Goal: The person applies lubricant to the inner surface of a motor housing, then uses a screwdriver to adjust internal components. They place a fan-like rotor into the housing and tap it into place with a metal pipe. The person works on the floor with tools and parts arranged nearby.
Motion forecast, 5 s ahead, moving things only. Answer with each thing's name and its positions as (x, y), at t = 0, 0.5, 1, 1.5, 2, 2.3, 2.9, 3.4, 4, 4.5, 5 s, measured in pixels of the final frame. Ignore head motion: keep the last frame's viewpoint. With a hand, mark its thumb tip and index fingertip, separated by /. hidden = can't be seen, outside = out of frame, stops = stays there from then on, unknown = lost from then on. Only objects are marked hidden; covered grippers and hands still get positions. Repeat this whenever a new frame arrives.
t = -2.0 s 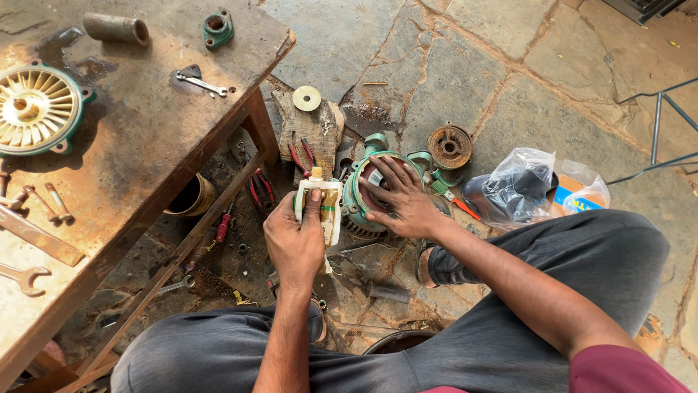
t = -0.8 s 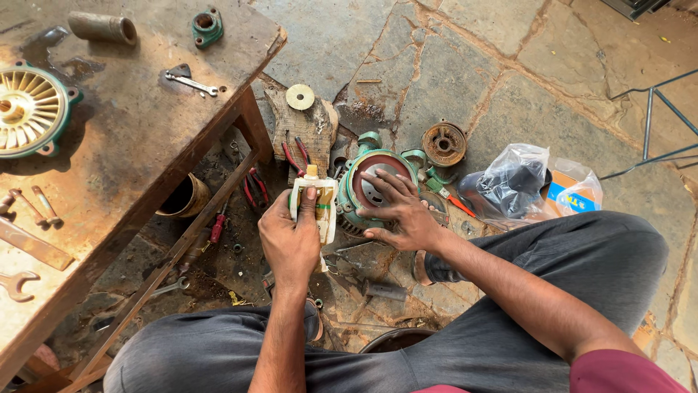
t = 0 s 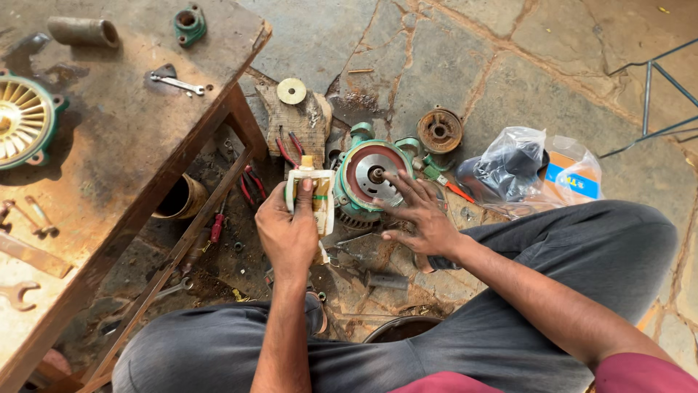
white spouted grease pouch: (312, 201) (312, 202) (306, 200) (290, 196) (116, 186) (173, 159) (361, 196) (356, 191) (331, 173) stops
left hand: (308, 183)/(313, 194) (309, 178)/(309, 180) (300, 183)/(306, 188) (283, 177)/(290, 182) (93, 149)/(97, 144) (165, 130)/(170, 132) (366, 188)/(366, 183) (357, 176)/(360, 172) (331, 160)/(330, 162) (330, 158)/(327, 160) (325, 164)/(326, 163)
right hand: (383, 241)/(373, 206) (393, 255)/(387, 212) (410, 227)/(413, 188) (404, 221)/(409, 179) (363, 203)/(368, 170) (372, 202)/(375, 181) (377, 192)/(376, 160) (398, 185)/(395, 152) (381, 197)/(385, 177) (369, 194)/(375, 166) (374, 203)/(380, 180)

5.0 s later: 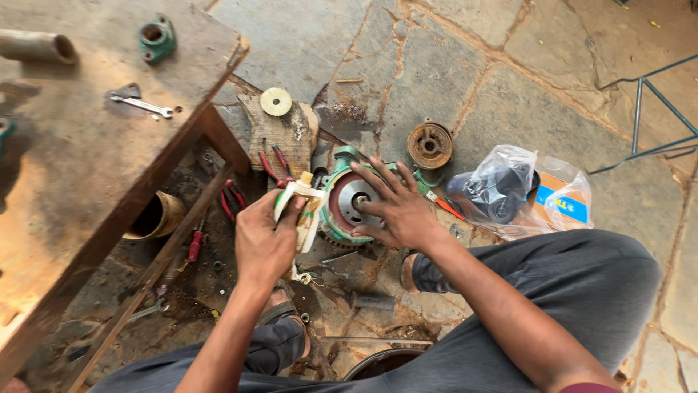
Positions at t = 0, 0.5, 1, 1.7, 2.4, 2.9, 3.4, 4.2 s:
white spouted grease pouch: (302, 213) (334, 239) (309, 221) (297, 204) (300, 202) (299, 203) (301, 204) (305, 203)
left hand: (298, 202)/(300, 199) (333, 228)/(331, 220) (303, 212)/(306, 207) (293, 192)/(292, 193) (296, 189)/(295, 195) (296, 187)/(292, 188) (298, 188)/(294, 178) (303, 192)/(304, 184)
right hand: (353, 238)/(360, 211) (358, 248)/(349, 208) (371, 242)/(368, 202) (371, 241)/(341, 213) (387, 227)/(363, 203) (355, 225)/(372, 203) (359, 225)/(400, 178) (357, 223)/(415, 170)

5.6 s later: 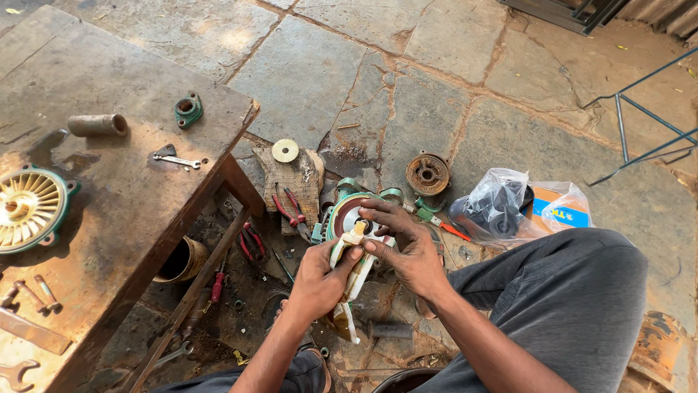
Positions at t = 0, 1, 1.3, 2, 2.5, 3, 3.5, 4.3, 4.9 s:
white spouted grease pouch: (351, 265) (295, 234) (287, 228) stops
left hand: (361, 251)/(363, 250) (293, 222)/(298, 219) (281, 213)/(288, 211) (282, 214)/(283, 211) (280, 215)/(285, 220) (279, 214)/(285, 222) (285, 214)/(292, 218) (287, 210)/(287, 204) (291, 211)/(293, 211)
right hand: (366, 247)/(364, 214) (405, 241)/(368, 215) (392, 239)/(356, 225) (388, 233)/(358, 228) (383, 227)/(356, 221) (392, 229)/(368, 229) (388, 230)/(362, 219) (395, 250)/(378, 212) (387, 242)/(381, 207)

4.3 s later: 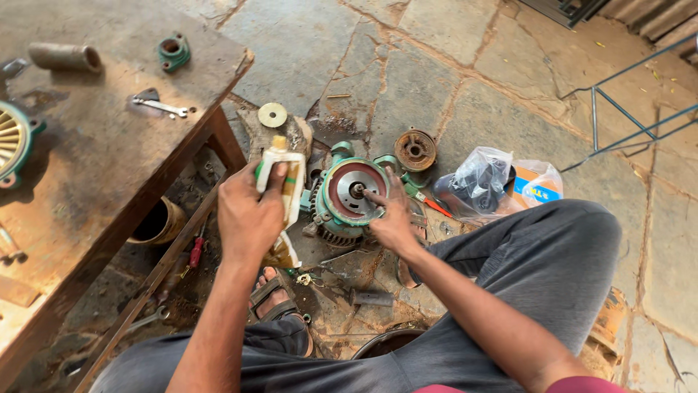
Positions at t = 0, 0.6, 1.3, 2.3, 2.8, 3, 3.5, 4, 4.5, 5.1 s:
white spouted grease pouch: (280, 191) (282, 187) outside hidden hidden hidden hidden hidden hidden hidden
clear plastic bag with boxed spare parts: (498, 186) (498, 186) (498, 186) (498, 186) (498, 186) (498, 186) (498, 186) (512, 206) (501, 218) (516, 205)
left hand: (281, 165)/(280, 160) (283, 168)/(284, 168) outside unknown
right hand: (380, 222)/(367, 184) (373, 215)/(370, 179) (375, 199)/(355, 184) (411, 176)/(388, 151) (486, 194)/(495, 160) (605, 143)/(627, 120) (512, 241)/(542, 219) (529, 258)/(538, 247) (531, 264)/(544, 252) (535, 257)/(563, 246)

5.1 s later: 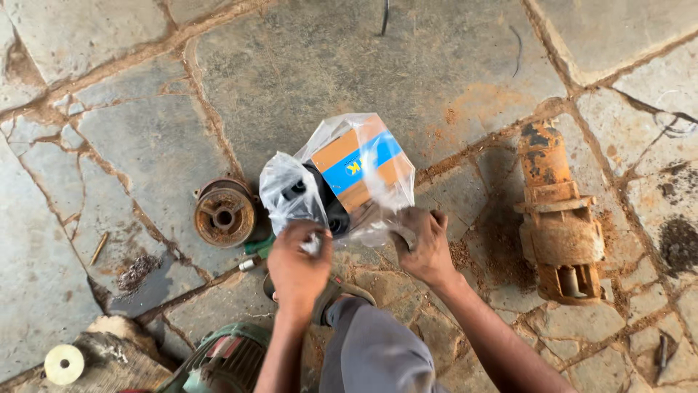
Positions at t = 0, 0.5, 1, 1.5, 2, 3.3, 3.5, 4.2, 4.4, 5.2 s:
clear plastic bag with boxed spare parts: (338, 180) (247, 200) stops
left hand: (323, 232)/(321, 229) outside outside outside outside outside outside outside stops
right hand: (395, 234)/(405, 208) (271, 342)/(258, 258) outside outside outside outside outside outside outside outside

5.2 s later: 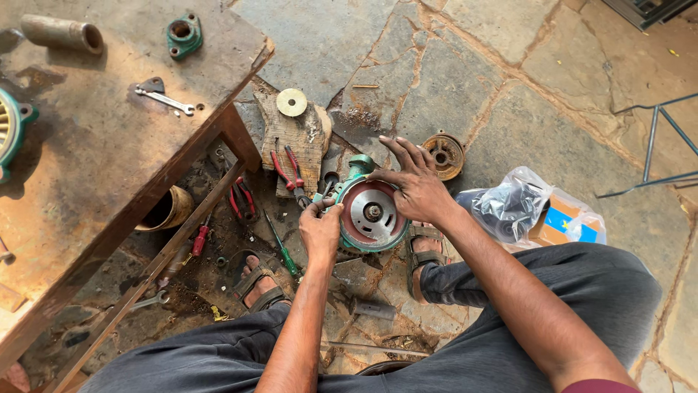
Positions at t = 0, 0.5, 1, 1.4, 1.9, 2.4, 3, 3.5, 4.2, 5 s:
thin dark ring gasket: (371, 213) (375, 211) (374, 210) (372, 210) (369, 215) (366, 217) (360, 215) (360, 217) (324, 224) (324, 224)
left hand: (337, 206)/(331, 203) (342, 205)/(329, 203) (338, 204)/(327, 204) (338, 207)/(323, 205) (342, 228)/(325, 217) (320, 216)/(315, 215) (339, 225)/(328, 221) (297, 209)/(301, 203) outside outside
right hand: (392, 190)/(371, 181) (421, 208)/(392, 184) (428, 238)/(406, 207) (405, 274)/(385, 237) (388, 267)/(355, 242) (369, 243)/(339, 220) (362, 233)/(334, 213) (370, 244)/(337, 229) (374, 265)/(340, 235) (377, 236)/(363, 222)

